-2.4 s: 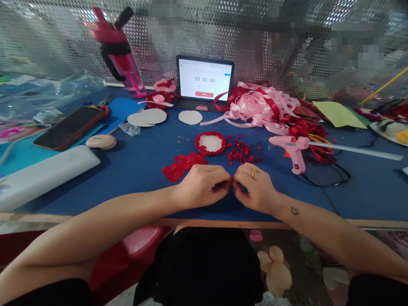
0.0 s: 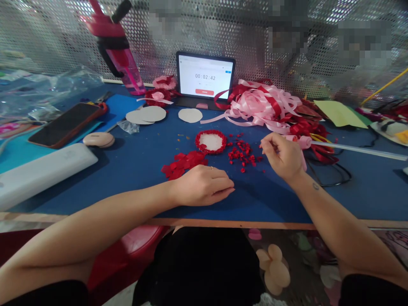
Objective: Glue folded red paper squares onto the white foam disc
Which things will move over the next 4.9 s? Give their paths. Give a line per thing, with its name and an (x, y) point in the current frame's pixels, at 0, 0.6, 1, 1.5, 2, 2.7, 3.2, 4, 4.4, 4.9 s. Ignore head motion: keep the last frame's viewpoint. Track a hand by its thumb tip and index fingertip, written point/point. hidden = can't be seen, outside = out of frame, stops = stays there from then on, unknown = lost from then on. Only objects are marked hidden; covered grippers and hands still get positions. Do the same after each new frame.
small red square piece: hidden hidden hidden hidden hidden hidden hidden (201, 151) (202, 149) (229, 170)
pile of folded red pieces: (242, 153) (241, 153) (241, 152) (242, 149) (240, 148) (237, 144) stops
left hand: (232, 189)/(232, 189) (223, 161)/(212, 173) (219, 150)/(213, 165) (217, 147)/(213, 162) (218, 148)/(213, 164) (218, 151)/(214, 166) (204, 131)/(197, 140) (198, 156)/(196, 157) (199, 153)/(197, 155) (225, 169)/(224, 170)
right hand: (263, 142)/(262, 148) (248, 166)/(246, 177) (251, 154)/(241, 154) (255, 143)/(241, 145) (256, 148)/(248, 153) (258, 144)/(245, 145) (263, 146)/(266, 145) (246, 166)/(253, 171) (245, 166)/(251, 171) (234, 173)/(233, 171)

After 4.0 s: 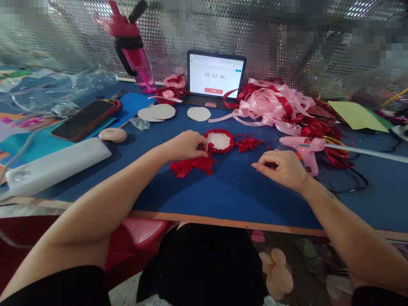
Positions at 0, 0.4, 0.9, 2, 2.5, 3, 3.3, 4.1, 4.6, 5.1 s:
pink hot glue gun: (306, 150) (306, 150) (306, 150) (306, 150) (306, 150) (306, 150) (309, 147) (293, 177) (290, 177) (289, 178)
small red square piece: (208, 150) (210, 147) (237, 169) (247, 172) stops
left hand: (206, 154)/(204, 155) (207, 151)/(204, 152) (232, 168)/(231, 169) (242, 191)/(241, 182) stops
right hand: (254, 166)/(261, 172) (253, 166)/(258, 171) (242, 172)/(241, 171) (250, 168)/(253, 169) (261, 164)/(261, 163) (319, 172)/(330, 175) (292, 158)/(294, 159) (283, 187)/(278, 187) (281, 187)/(282, 187) (284, 189)/(275, 182)

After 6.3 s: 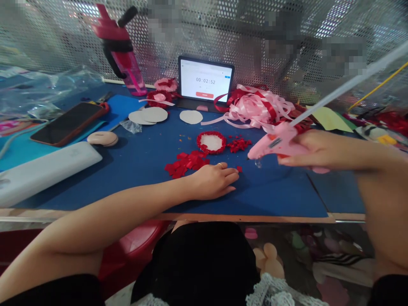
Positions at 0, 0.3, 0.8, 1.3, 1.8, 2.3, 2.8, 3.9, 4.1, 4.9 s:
pink hot glue gun: (280, 143) (314, 132) (289, 147) stops
small red square piece: (239, 169) (240, 169) (240, 169) (239, 170) (239, 169) (232, 162) (234, 168) (236, 169) (236, 169) (234, 172)
left hand: (233, 188)/(235, 179) (233, 188)/(235, 179) (233, 188)/(235, 179) (233, 187)/(234, 180) (232, 187)/(234, 180) (227, 165)/(224, 165) (230, 171)/(232, 169) (233, 171)/(234, 173) (232, 170)/(235, 172) (229, 172)/(233, 168)
right hand: (278, 162)/(304, 162) (304, 141)/(313, 157) (283, 154)/(287, 158) (256, 175)/(255, 173) (244, 170)/(243, 170) (242, 165)/(239, 165) (244, 172)/(240, 171) stops

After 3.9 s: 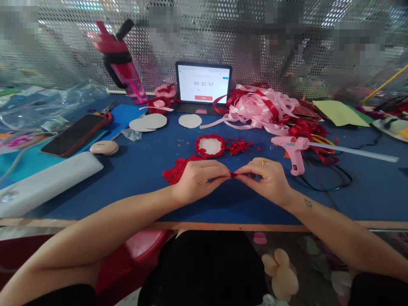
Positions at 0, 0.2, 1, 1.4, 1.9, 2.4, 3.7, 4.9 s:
left hand: (229, 177)/(231, 179) (229, 176)/(232, 178) (226, 178)/(230, 174) (224, 178)/(230, 174) (220, 177)/(231, 170) (220, 177)/(232, 167) (224, 182)/(223, 187) (226, 181)/(230, 183)
right hand: (238, 176)/(237, 175) (238, 176)/(237, 176) (239, 178)/(235, 177) (237, 179)/(233, 181) (232, 179)/(227, 176) (233, 177)/(230, 179) (235, 181)/(235, 184) (237, 180)/(236, 183)

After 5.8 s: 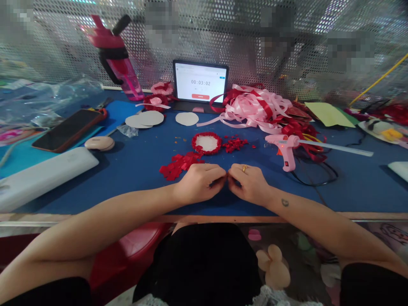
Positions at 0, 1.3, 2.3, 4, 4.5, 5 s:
left hand: (222, 178)/(223, 182) (223, 179)/(224, 183) (224, 174)/(227, 173) (197, 165)/(198, 172) (184, 148)/(191, 152) (194, 162)/(192, 162)
right hand: (230, 178)/(231, 183) (232, 180)/(231, 182) (234, 174)/(231, 173) (243, 204)/(254, 218) unknown

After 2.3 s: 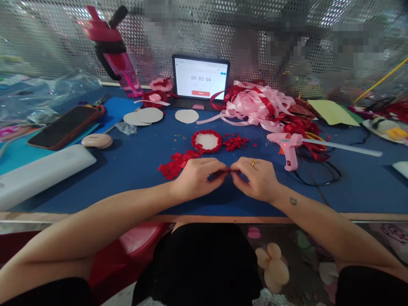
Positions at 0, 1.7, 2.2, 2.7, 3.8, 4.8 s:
small red square piece: hidden hidden hidden (195, 162) (217, 171) (244, 171)
left hand: (224, 173)/(227, 172) (197, 164)/(197, 172) (183, 146)/(190, 151) (193, 161)/(191, 161) (217, 173)/(217, 161) (221, 169)/(223, 167)
right hand: (234, 173)/(232, 173) (244, 206)/(255, 220) unknown

